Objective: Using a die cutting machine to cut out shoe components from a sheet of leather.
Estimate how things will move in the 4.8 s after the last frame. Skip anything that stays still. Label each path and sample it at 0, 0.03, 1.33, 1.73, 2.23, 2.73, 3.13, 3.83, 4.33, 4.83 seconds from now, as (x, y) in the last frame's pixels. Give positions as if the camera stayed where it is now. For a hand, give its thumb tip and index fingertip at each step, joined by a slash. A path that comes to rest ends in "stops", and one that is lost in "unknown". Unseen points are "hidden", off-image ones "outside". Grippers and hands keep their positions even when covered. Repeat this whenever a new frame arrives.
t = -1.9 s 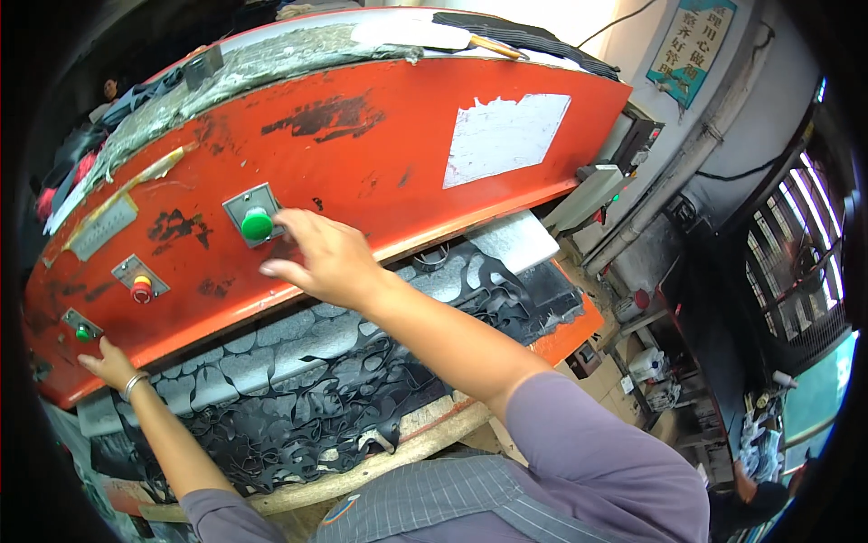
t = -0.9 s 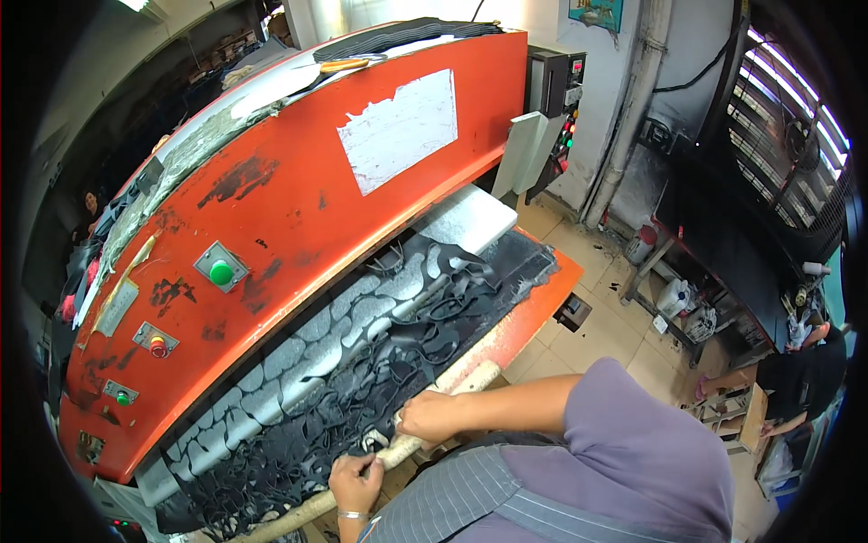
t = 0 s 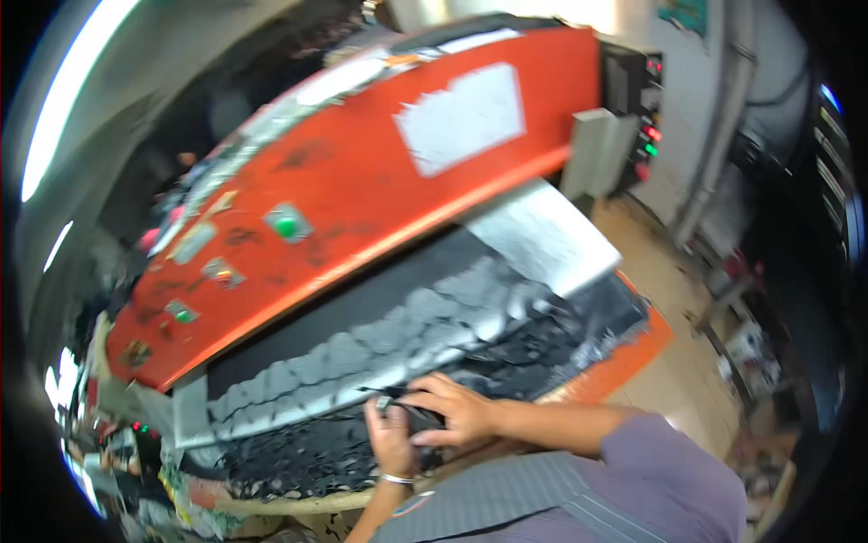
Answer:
metal cutting die: (411, 414) (427, 421) hidden hidden (378, 443) (378, 443) (378, 443) (378, 443) (378, 443) (368, 446)
black leather sheet: (355, 319) (355, 319) (355, 319) (355, 319) (356, 339) (346, 347) (343, 343) (344, 344) (328, 359) (322, 373)
stack of black leather cutouts: (399, 414) (413, 420) outside outside hidden hidden hidden hidden hidden hidden
left hand: (393, 401)/(391, 391) (407, 407)/(401, 396) outside outside outside (233, 420)/(231, 420) (232, 392)/(229, 403) (220, 410)/(222, 420) (226, 421)/(219, 425) (242, 417)/(241, 407)
right hand: (421, 437)/(405, 396) (431, 444)/(416, 402) (386, 438)/(379, 420) (388, 445)/(382, 428) (445, 321)/(459, 296) (520, 270)/(543, 252) (536, 272)/(539, 251) (560, 277)/(567, 265) (503, 293)/(499, 268) (346, 465)/(342, 464)

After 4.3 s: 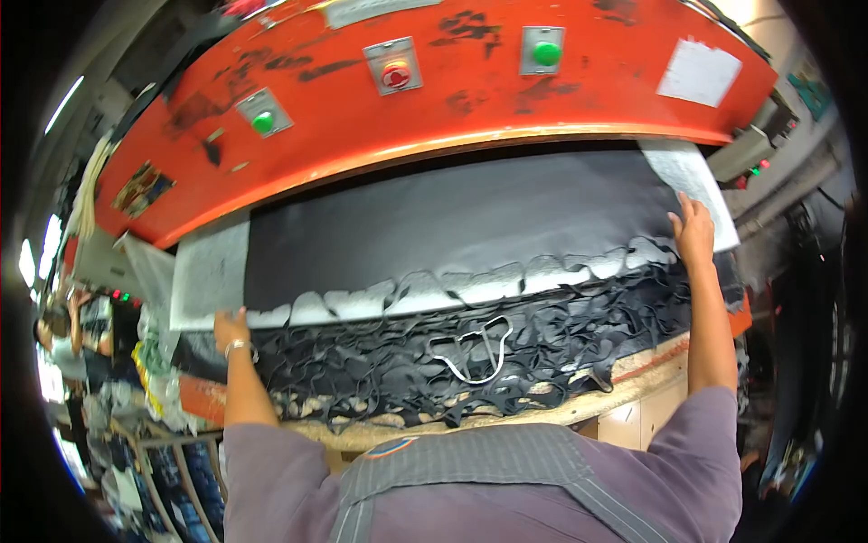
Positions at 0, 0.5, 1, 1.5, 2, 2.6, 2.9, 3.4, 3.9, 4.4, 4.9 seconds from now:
metal cutting die: (472, 350) (467, 357) (359, 295) (310, 278) (301, 275) (297, 283) (289, 282) (277, 295) (285, 296) (291, 298) (297, 298)
black leather sheet: (454, 238) (436, 256) (392, 259) stops
sliding press table with white cutting board: (454, 312) (454, 312) (454, 312) (454, 312) (454, 312) (454, 312) (357, 321) (363, 331) (363, 331) (356, 349) (345, 336)
left hand: (240, 311)/(228, 316) (270, 306)/(270, 292) (267, 312)/(251, 290) (268, 313)/(251, 291) (270, 289)/(256, 263) (263, 295)/(257, 269) (258, 294)/(255, 268) (263, 295)/(257, 280) (311, 265)/(314, 277) (320, 429)/(316, 429) (309, 432)/(308, 431)
right hand: (665, 221)/(671, 199) (473, 386)/(461, 383) (338, 295)/(330, 282) (273, 275)/(269, 279) (291, 310)/(299, 273) (301, 311)/(304, 282) (297, 312)/(301, 279) (401, 277)/(422, 232) (697, 152)/(725, 159) (277, 319)/(247, 304) (273, 305)/(275, 301)

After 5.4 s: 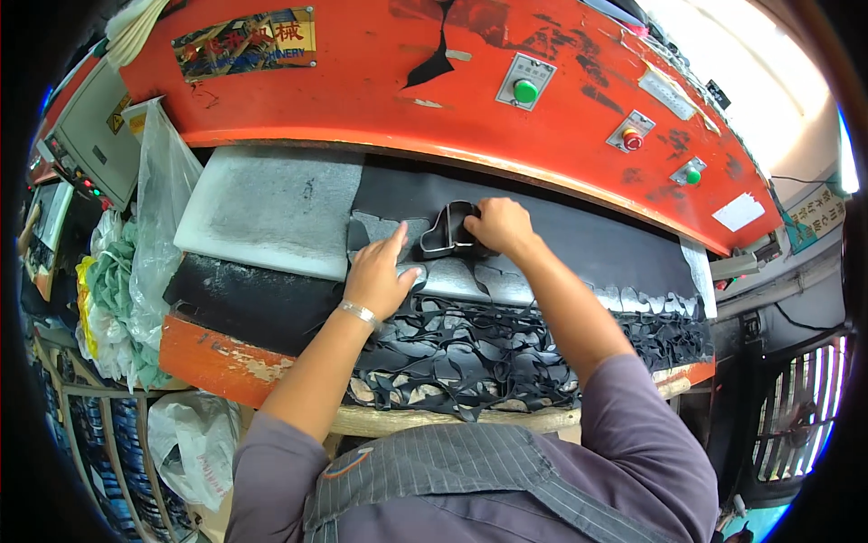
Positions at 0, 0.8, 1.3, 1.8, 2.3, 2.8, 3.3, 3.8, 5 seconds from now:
metal cutting die: (450, 231) (450, 234) (459, 242) (459, 242) (459, 242) (464, 232) (503, 238) (509, 245) hidden
sliding press table with white cutting board: (454, 301) (483, 294) (559, 321) (542, 333) (496, 329) (494, 306) (494, 306) (498, 304) (503, 322)
left hand: (415, 271)/(406, 228) (416, 255)/(411, 221) (555, 201)/(550, 197) (479, 406)/(462, 409) (472, 416)/(457, 418) (449, 419)/(449, 385) (475, 258)/(459, 212) (474, 260)/(459, 215) (500, 421)/(492, 418)
right hand: (468, 220)/(483, 219) (486, 264)/(493, 231) (735, 222)/(746, 221) (540, 429)/(537, 396) (515, 414)/(516, 400) (480, 215)/(473, 204) (524, 259)/(541, 228) (519, 276)/(536, 249) (509, 435)/(511, 411)

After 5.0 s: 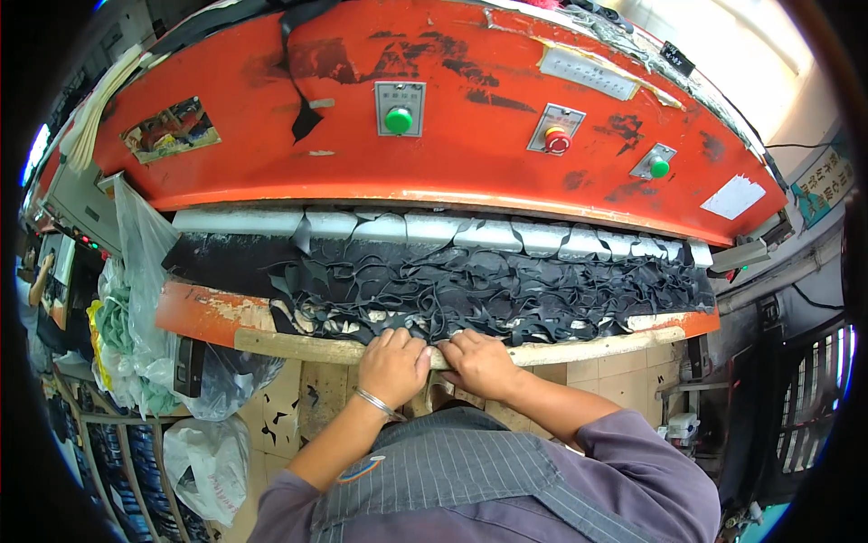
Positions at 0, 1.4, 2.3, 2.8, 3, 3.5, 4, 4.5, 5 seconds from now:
metal cutting die: hidden (492, 185) (504, 191) hidden hidden hidden (477, 186) (531, 190) (542, 187)
sliding press table with white cutting board: (441, 265) (459, 265) (459, 265) (459, 265) (459, 265) (470, 263) (464, 262) (481, 247) (488, 249)
left hand: (428, 353)/(422, 351) (457, 210)/(448, 173) (403, 102)/(395, 103) (399, 114)/(384, 132) (458, 240)/(440, 251) (481, 343)/(469, 350) (501, 322)/(493, 287) (501, 218)/(484, 183) (501, 220)/(486, 179)
right hand: (447, 375)/(444, 346) (515, 215)/(523, 191) (653, 125)/(679, 121) (654, 160)/(646, 164) (599, 229)/(595, 232) (509, 369)/(513, 347) (465, 188)/(456, 186) (551, 187)/(555, 176) (545, 228)/(555, 195)

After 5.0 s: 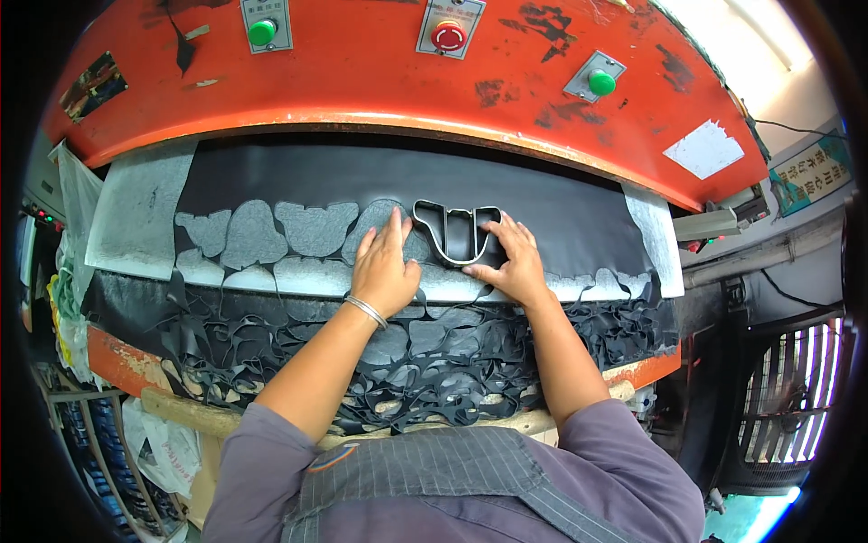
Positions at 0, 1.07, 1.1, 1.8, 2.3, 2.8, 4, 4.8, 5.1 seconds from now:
metal cutting die: (457, 232) hidden hidden (461, 251) (514, 225) (520, 235) hidden (513, 266) (536, 247)
sliding press table with white cutting board: (387, 303) (393, 344) (389, 344) (393, 300) (408, 300) (408, 300) (408, 300) (403, 302) (437, 299)
left hand: (408, 262)/(390, 207) (384, 392)/(371, 389) (396, 413)/(384, 406) (395, 429)/(384, 419) (467, 272)/(466, 225) (474, 259)/(463, 213) (312, 304)/(302, 314) (443, 433)/(435, 432) (426, 428)/(423, 427)
right hand: (467, 272)/(486, 226) (444, 429)/(450, 394) (438, 440)/(440, 408) (429, 236)/(422, 229) (525, 222)/(539, 219) (533, 270)/(543, 237) (560, 292)/(577, 282) (502, 259)/(496, 255) (500, 219)/(497, 214)

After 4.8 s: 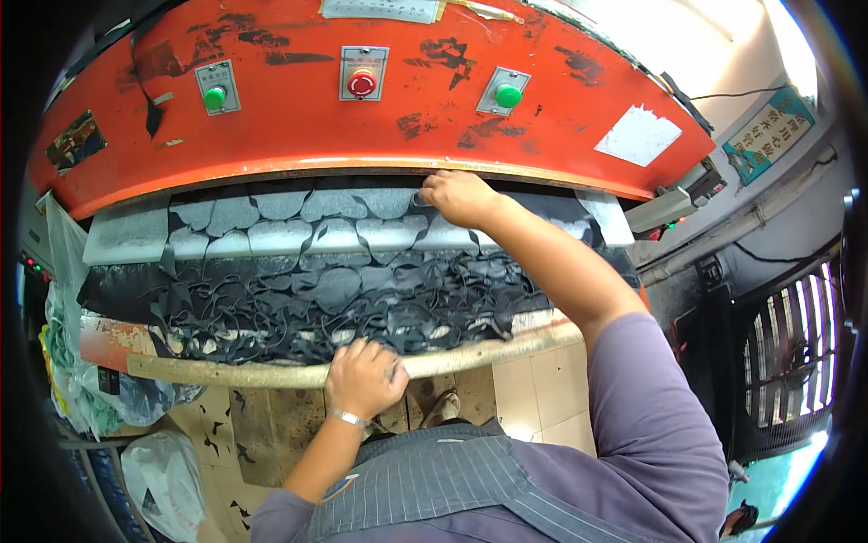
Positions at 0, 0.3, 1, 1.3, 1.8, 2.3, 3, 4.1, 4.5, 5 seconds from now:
metal cutting die: (434, 201) (455, 188) (509, 189) (502, 189) (518, 190) (518, 190) (518, 190) (535, 194) (534, 194) (542, 193)
sliding press table with white cutting board: (359, 262) (388, 256) (430, 253) (416, 259) (393, 267) (393, 267) (416, 255) (442, 250) (436, 249) (457, 234)
left hand: (399, 364)/(391, 365) (380, 355)/(377, 354) (461, 218)/(439, 183) (462, 217)/(439, 185) (326, 144)/(317, 139) (351, 255)/(347, 273) (471, 339)/(461, 342) (512, 226)/(503, 199) (510, 225)/(503, 200) (228, 130)/(187, 129)
right hand: (433, 208)/(429, 207) (430, 180)/(429, 177) (499, 230)/(509, 194) (498, 229)/(509, 201) (517, 188)/(536, 154) (511, 265)/(525, 249) (487, 258)/(485, 253) (546, 229)/(549, 203) (545, 231)/(549, 203) (506, 149)/(522, 122)

